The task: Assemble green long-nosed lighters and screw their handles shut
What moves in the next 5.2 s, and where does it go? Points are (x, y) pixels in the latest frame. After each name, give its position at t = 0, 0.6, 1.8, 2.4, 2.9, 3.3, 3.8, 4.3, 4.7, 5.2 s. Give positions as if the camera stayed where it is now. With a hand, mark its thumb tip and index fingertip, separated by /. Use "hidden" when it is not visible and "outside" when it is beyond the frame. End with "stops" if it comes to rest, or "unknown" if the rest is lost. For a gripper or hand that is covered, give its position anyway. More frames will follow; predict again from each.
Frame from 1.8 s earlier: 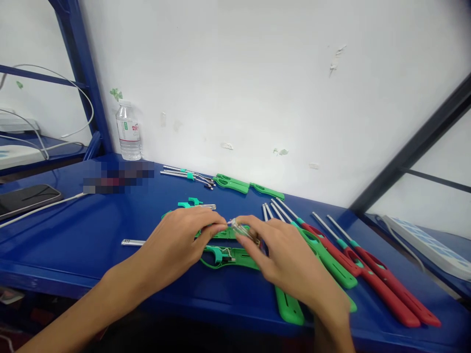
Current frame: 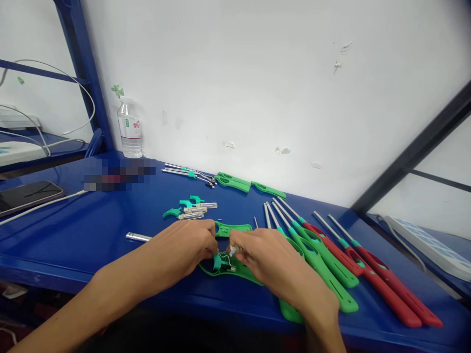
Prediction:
clear lighter fuel tank: (235, 250) (236, 250) (239, 249) (239, 235) (232, 263) (234, 258) (243, 240) stops
left hand: (206, 247)/(203, 266) (204, 245)/(210, 261) (217, 242)/(224, 253) (218, 238)/(222, 251) (215, 236)/(219, 247) (216, 231)/(216, 242) (218, 236)/(222, 244) (223, 236)/(232, 244) (224, 235)/(230, 243) (223, 235)/(228, 245)
right hand: (247, 252)/(249, 261) (249, 250)/(244, 260) (248, 246)/(241, 258) (231, 239)/(241, 251) (223, 264)/(216, 270) (224, 268)/(217, 260) (235, 245)/(234, 247) (237, 242)/(230, 245) stops

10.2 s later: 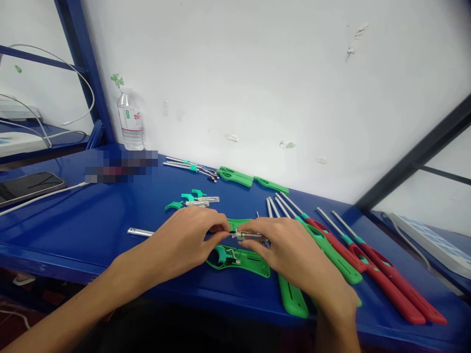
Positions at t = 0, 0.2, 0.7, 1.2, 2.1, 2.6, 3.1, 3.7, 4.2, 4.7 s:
right hand: (242, 241)/(236, 238) (241, 241)/(236, 239) (242, 243)/(236, 240) (243, 242)/(235, 240) (243, 243)/(236, 245) (244, 244)/(236, 244) (243, 247)/(238, 247) (243, 243)/(237, 242) (244, 244)/(239, 245) (244, 245)/(239, 245)

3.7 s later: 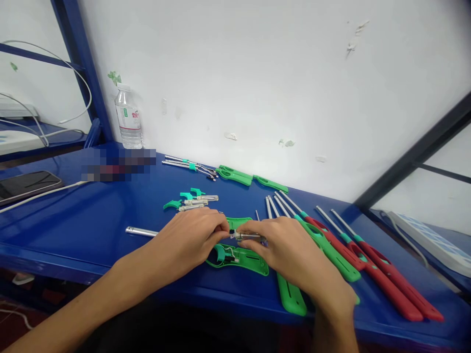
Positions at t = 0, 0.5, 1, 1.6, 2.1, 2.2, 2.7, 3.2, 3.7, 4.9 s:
clear lighter fuel tank: (249, 236) (251, 238) (250, 238) (251, 238) (249, 238) (249, 237) (250, 238) (251, 239) (253, 247) (253, 251)
left hand: (225, 229)/(225, 238) (226, 230)/(225, 238) (226, 230)/(226, 239) (226, 230)/(226, 239) (224, 229)/(224, 238) (223, 229)/(223, 238) (224, 229)/(225, 239) (226, 232)/(227, 242) (232, 264)/(231, 250) (228, 262)/(229, 256)
right hand: (241, 242)/(235, 240) (242, 242)/(237, 243) (242, 243)/(237, 244) (241, 243)/(237, 244) (240, 242)/(235, 241) (240, 243)/(236, 243) (241, 244)/(237, 244) (242, 245)/(237, 245) (245, 250)/(241, 249) (244, 257)/(239, 256)

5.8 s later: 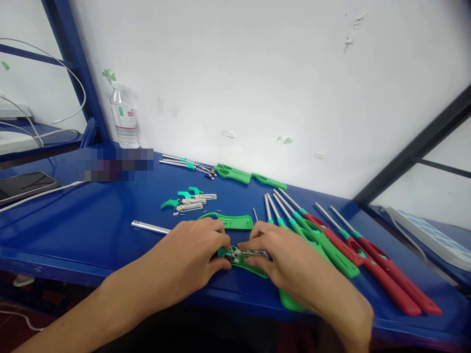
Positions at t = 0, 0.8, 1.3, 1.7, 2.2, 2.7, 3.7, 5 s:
green handle cover half: (232, 222) (232, 222) (233, 223) (235, 224) (232, 224) (243, 215) (235, 244) (230, 253)
left hand: (226, 261)/(226, 257) (226, 261)/(225, 257) (212, 229)/(218, 237) (202, 218)/(211, 217) (201, 214)/(203, 221) (209, 205)/(211, 210) (194, 235)/(204, 237) (190, 238)/(201, 247)
right hand: (250, 256)/(244, 265) (258, 237)/(245, 231) (252, 240)/(239, 233) (252, 237)/(242, 238) (266, 222)/(258, 232) (256, 224)/(249, 219) (240, 256)/(239, 245) (239, 261)/(243, 257)

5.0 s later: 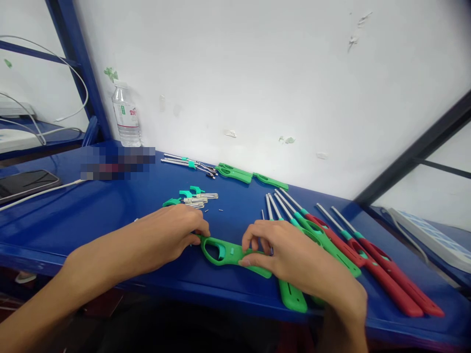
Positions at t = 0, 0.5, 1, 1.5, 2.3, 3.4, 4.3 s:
green lighter body with metal nozzle: (224, 255) (224, 255) (226, 255) (229, 252) (245, 231) (258, 231) (240, 229)
green handle cover half: (233, 253) (233, 253) (234, 253) (237, 250) (255, 228) (267, 228) (244, 219)
right hand: (241, 261)/(245, 257) (239, 262)/(246, 262) (241, 262)/(248, 262) (241, 260)/(241, 248) (249, 234)/(241, 225) (257, 231)/(247, 228) (253, 223)/(250, 227)

